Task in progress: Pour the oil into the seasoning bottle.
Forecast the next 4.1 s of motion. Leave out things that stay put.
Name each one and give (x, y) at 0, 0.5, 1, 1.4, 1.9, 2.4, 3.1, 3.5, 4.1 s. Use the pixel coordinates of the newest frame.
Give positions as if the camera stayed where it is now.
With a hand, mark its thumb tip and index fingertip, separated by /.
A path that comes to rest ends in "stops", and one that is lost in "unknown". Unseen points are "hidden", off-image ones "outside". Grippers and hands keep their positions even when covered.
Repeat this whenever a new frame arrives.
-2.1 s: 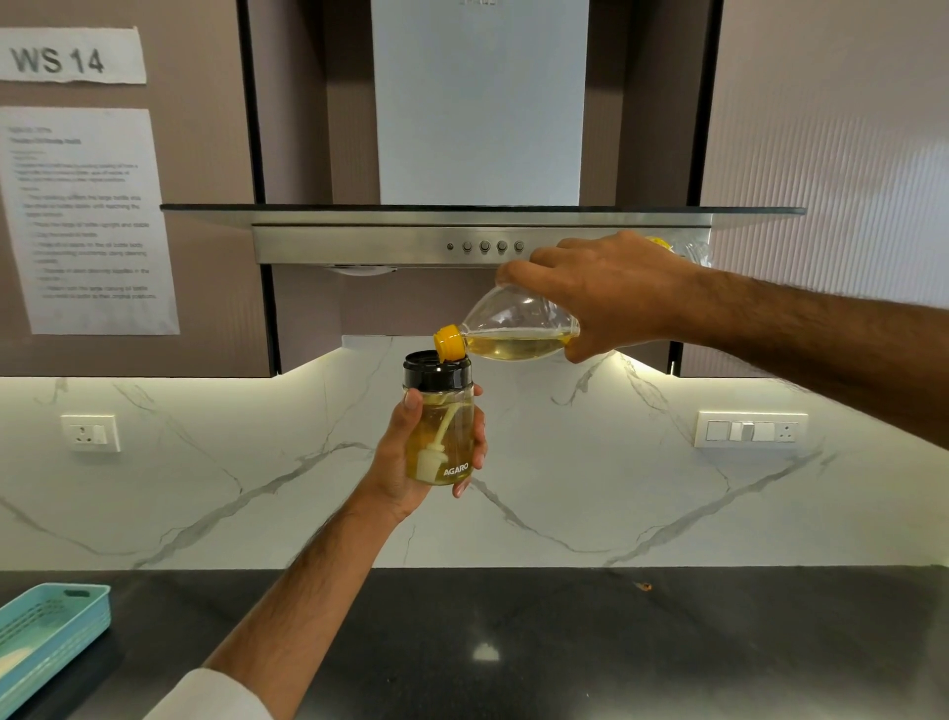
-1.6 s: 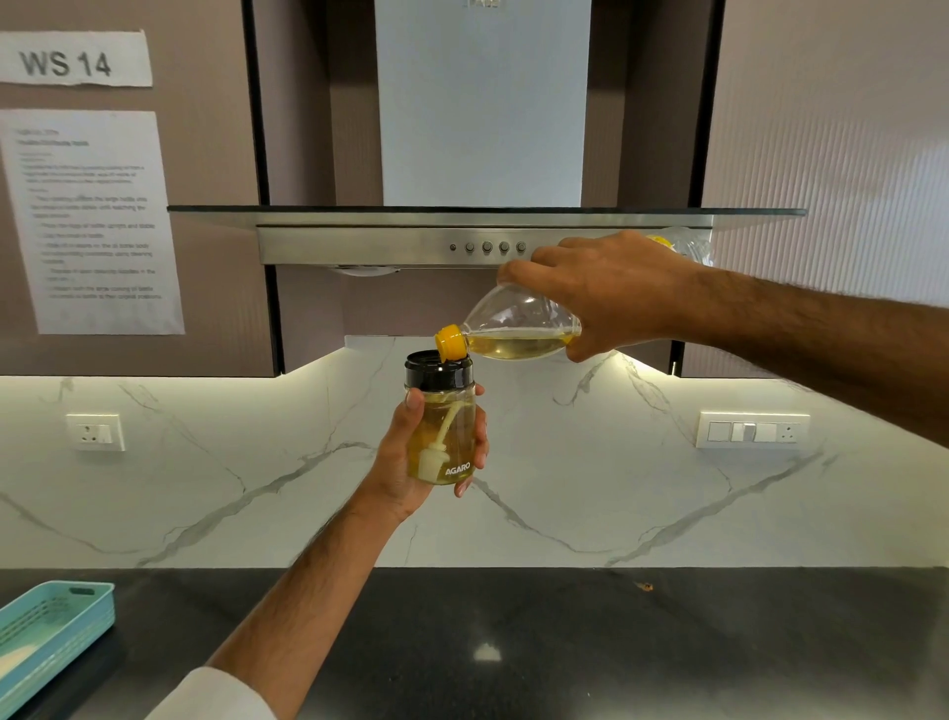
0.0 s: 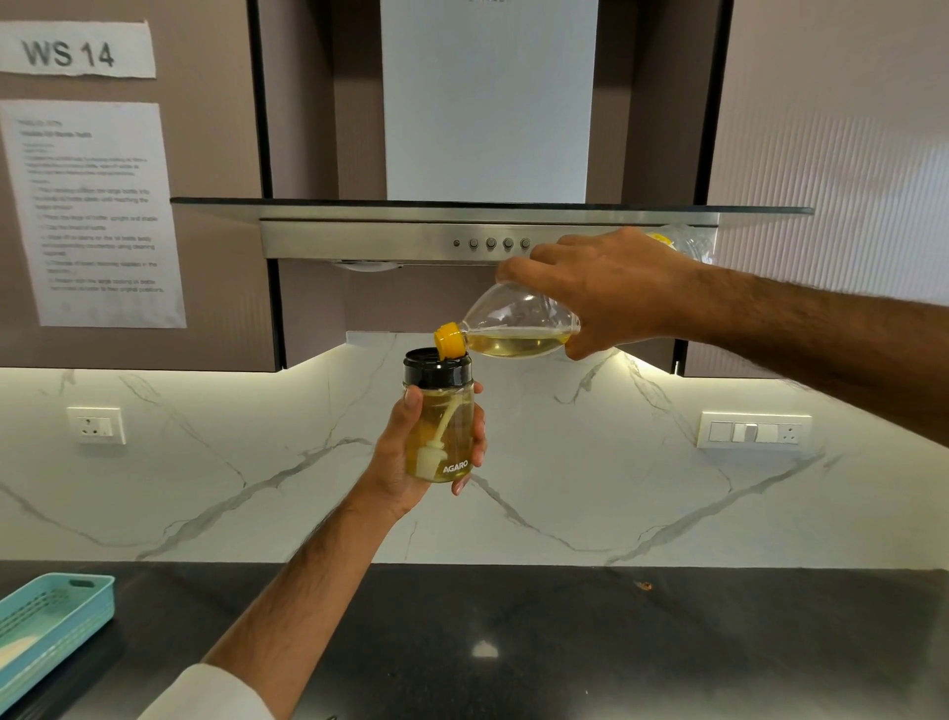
clear plastic oil bottle with yellow neck: (571, 303) (570, 303) (572, 306) (573, 307) (575, 306) (573, 322) (584, 372) (605, 404) (593, 557)
small glass seasoning bottle with black rim: (439, 417) (437, 419) (437, 423) (438, 424) (440, 423) (443, 427) (466, 453) (494, 470) (493, 534)
left hand: (426, 383)/(482, 385) (424, 382)/(480, 386) (424, 386)/(481, 390) (424, 387)/(481, 390) (427, 387)/(483, 391) (429, 392)/(485, 395) (457, 423)/(504, 423) (487, 442)/(523, 439) (498, 514)/(504, 503)
right hand: (564, 354)/(501, 267) (562, 355)/(497, 267) (564, 358)/(499, 270) (566, 356)/(500, 268) (568, 357)/(502, 269) (565, 371)/(510, 282) (575, 415)/(535, 324) (592, 451)/(563, 359) (567, 574)/(573, 505)

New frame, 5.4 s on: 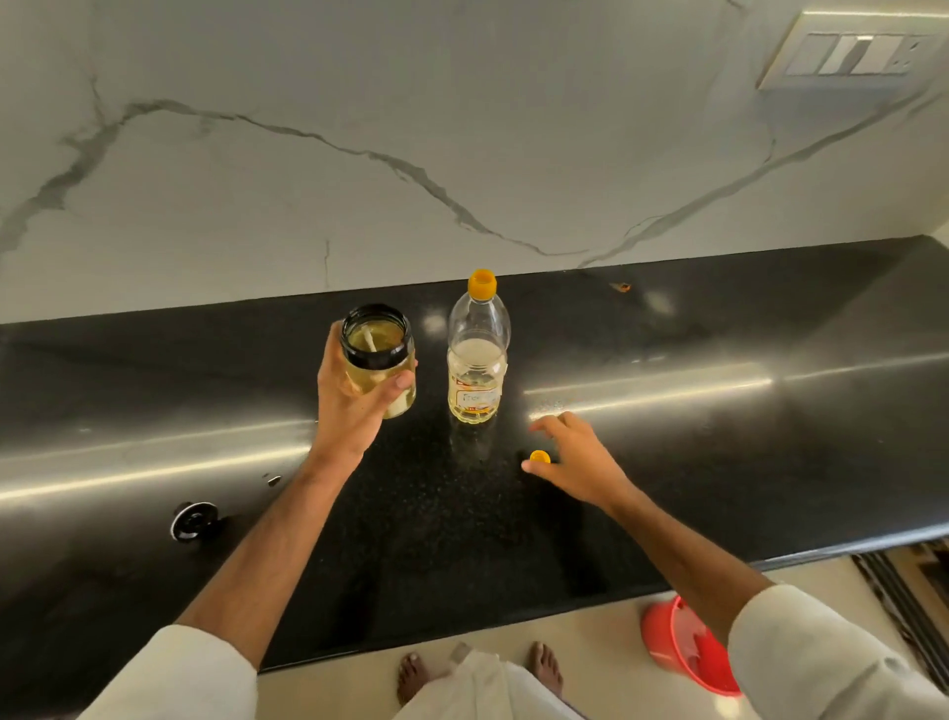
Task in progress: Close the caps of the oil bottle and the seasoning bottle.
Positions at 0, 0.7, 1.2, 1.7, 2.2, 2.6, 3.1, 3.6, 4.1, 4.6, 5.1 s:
small glass seasoning bottle with black rim: (380, 361) (397, 411) (403, 418) (408, 424) stops
small yellow bottle cap: (540, 457) (534, 457) (529, 457) (523, 375) (506, 250) (482, 277) stops
black spray-top lid: (194, 521) (194, 521) (194, 521) (194, 521) (194, 521) (194, 521) (194, 521) (194, 521) (194, 521) (184, 524) (240, 442)
left hand: (420, 369)/(389, 331) (438, 431)/(394, 392) (439, 439)/(399, 399) (421, 406)/(379, 358) (501, 328)/(473, 281) (500, 324)/(473, 290) (499, 328)/(476, 297) (426, 329)/(398, 294) (187, 518)/(165, 491) (183, 534)/(163, 524) (224, 442)/(215, 434)
right hand: (526, 467)/(533, 431) (526, 463)/(521, 442) (521, 464)/(520, 450) (533, 368)/(532, 364) (504, 261)/(515, 248) (485, 280)/(464, 269) (476, 277)/(482, 261) (437, 280)/(436, 269) (260, 477)/(256, 476) (222, 496)/(218, 496) (250, 412)/(251, 429)

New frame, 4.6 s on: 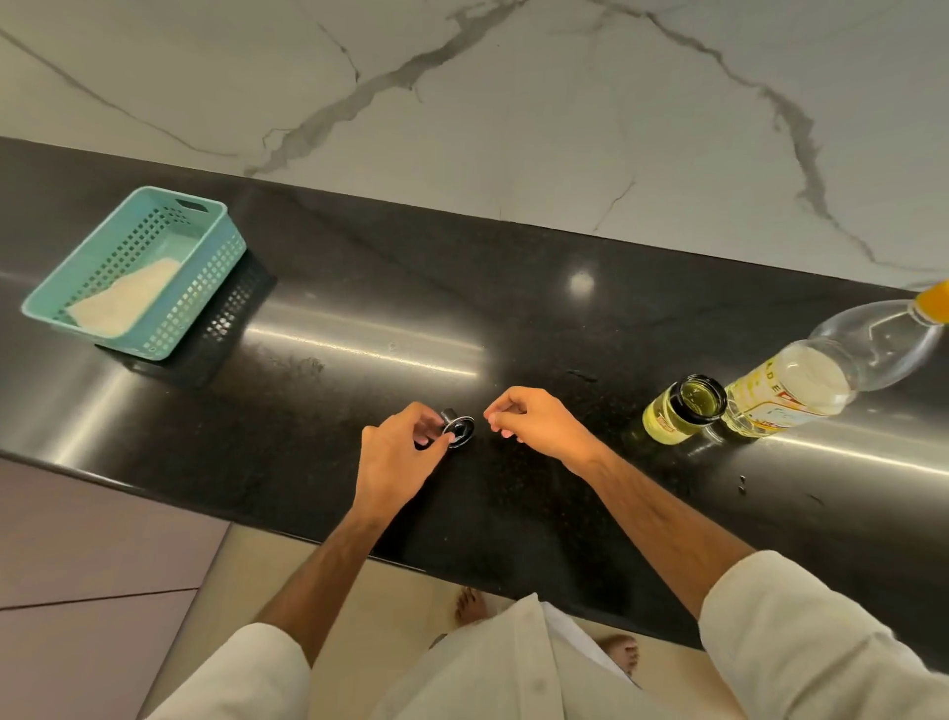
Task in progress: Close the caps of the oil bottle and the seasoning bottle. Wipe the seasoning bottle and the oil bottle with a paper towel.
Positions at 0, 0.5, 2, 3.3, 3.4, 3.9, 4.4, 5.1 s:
small glass seasoning bottle with black rim: (682, 411) (682, 411) (682, 414) (663, 415) stops
black spray-top lid: (455, 430) (550, 380) (713, 394) hidden hidden hidden hidden hidden
white paper towel: (125, 300) (125, 300) (125, 300) (125, 300) (125, 300) (125, 300) (125, 300) (90, 286)
left hand: (455, 440)/(444, 426) (543, 377)/(542, 368) (685, 436)/(670, 384) (139, 558)/(113, 501) (87, 548)/(65, 493) (2, 404)/(7, 365) (34, 311)/(41, 278) (53, 303)/(54, 267)
right hand: (495, 419)/(488, 416) (579, 357)/(562, 371) (709, 398)/(729, 349) (212, 535)/(186, 455) (165, 523)/(144, 446) (94, 364)/(91, 343) (108, 291)/(99, 279) (108, 290)/(103, 279)

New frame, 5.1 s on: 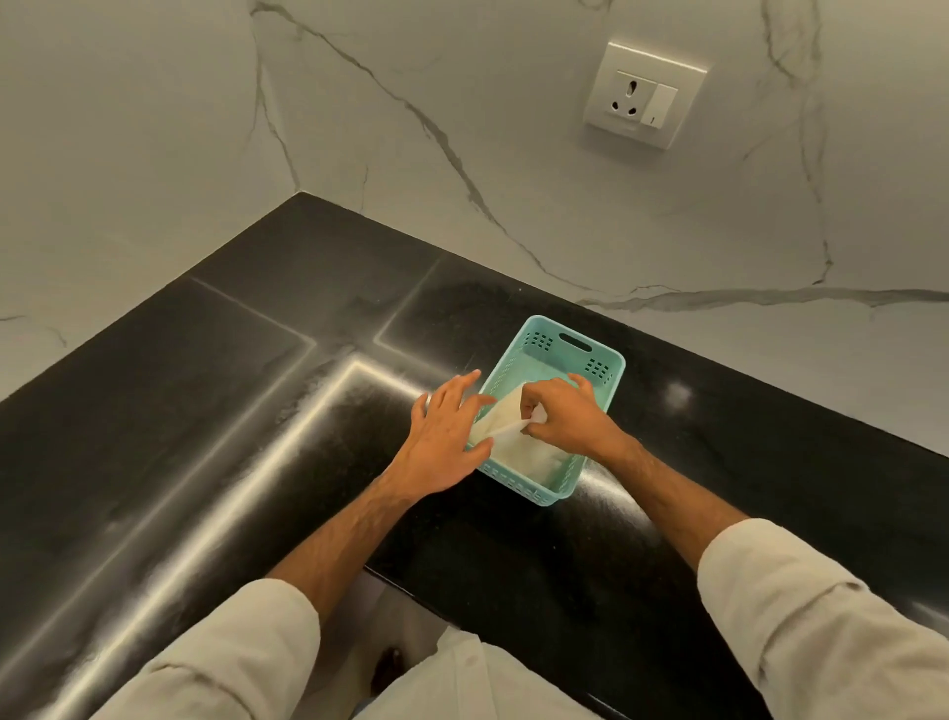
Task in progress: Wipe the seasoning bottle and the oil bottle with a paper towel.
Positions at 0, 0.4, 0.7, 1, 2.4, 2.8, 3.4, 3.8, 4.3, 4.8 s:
white paper towel: (506, 417) (537, 392) (526, 408) (527, 406) (665, 454) (660, 504) (742, 637) outside outside outside
left hand: (493, 439)/(493, 397) (514, 376)/(514, 369) (513, 371)/(514, 362) (522, 370)/(530, 376) (548, 393)/(554, 386) (595, 427)/(594, 411) (765, 633)/(762, 568) outside outside outside
right hand: (524, 427)/(526, 417) (549, 386)/(557, 373) (544, 400)/(556, 387) (515, 402)/(538, 376) (697, 441)/(682, 433) (678, 490)/(677, 485) (802, 655)/(773, 638) outside outside outside

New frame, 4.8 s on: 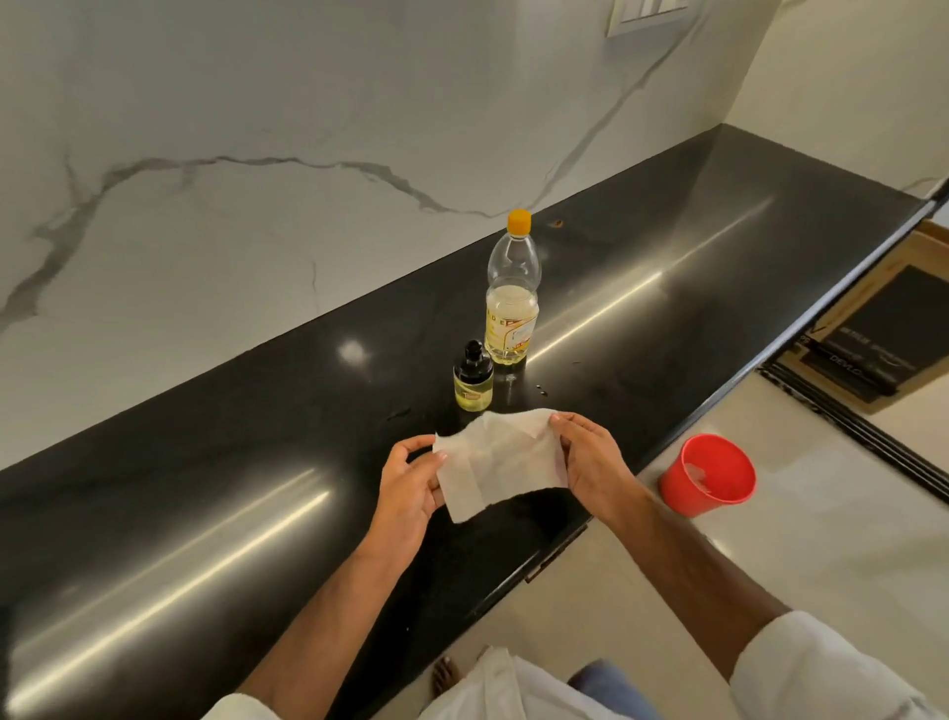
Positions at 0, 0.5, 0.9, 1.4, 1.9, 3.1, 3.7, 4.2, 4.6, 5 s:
white paper towel: (500, 462) (506, 434) (522, 406) (509, 382) (493, 370) (468, 313) (500, 375) (569, 406) (563, 402) (544, 412)
left hand: (445, 459)/(434, 441) (488, 423)/(509, 394) (522, 395)/(522, 329) (443, 397)/(492, 393) (455, 366)/(440, 349) (399, 323)/(436, 298) (493, 381)/(487, 360) (511, 411)/(480, 379) (501, 392)/(471, 361) (500, 390)/(481, 359)
right hand: (551, 425)/(539, 423) (544, 419)/(530, 423) (534, 385)/(507, 376) (518, 345)/(494, 343) (517, 336)/(493, 326) (506, 265)/(480, 252) (544, 359)/(522, 373) (574, 388)/(562, 386) (569, 388)/(562, 382) (551, 398)/(545, 394)

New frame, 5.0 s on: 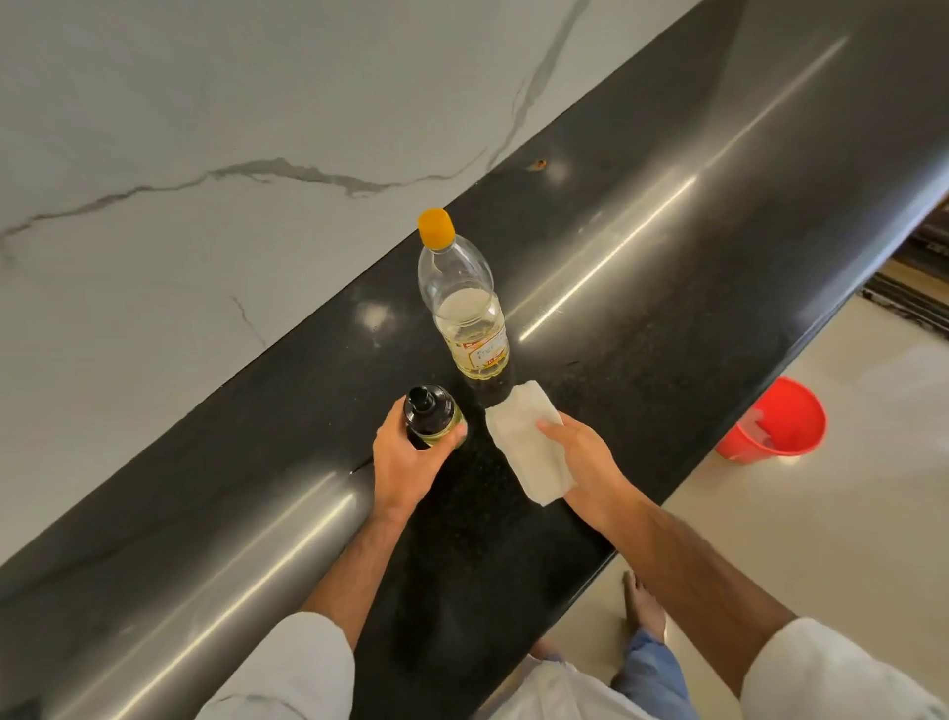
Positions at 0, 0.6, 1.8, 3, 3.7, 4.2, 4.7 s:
small glass seasoning bottle with black rim: (436, 420) (348, 393) (285, 351) (57, 144) (73, 112) (22, 99) (77, 67)
black spray-top lid: (426, 405) (305, 336) hidden hidden hidden hidden hidden
white paper towel: (529, 441) (396, 390) (494, 322) (316, 191) hidden hidden hidden
left hand: (466, 430)/(437, 396) (380, 378)/(344, 329) unknown
right hand: (534, 426)/(530, 414) (383, 420)/(363, 329) unknown

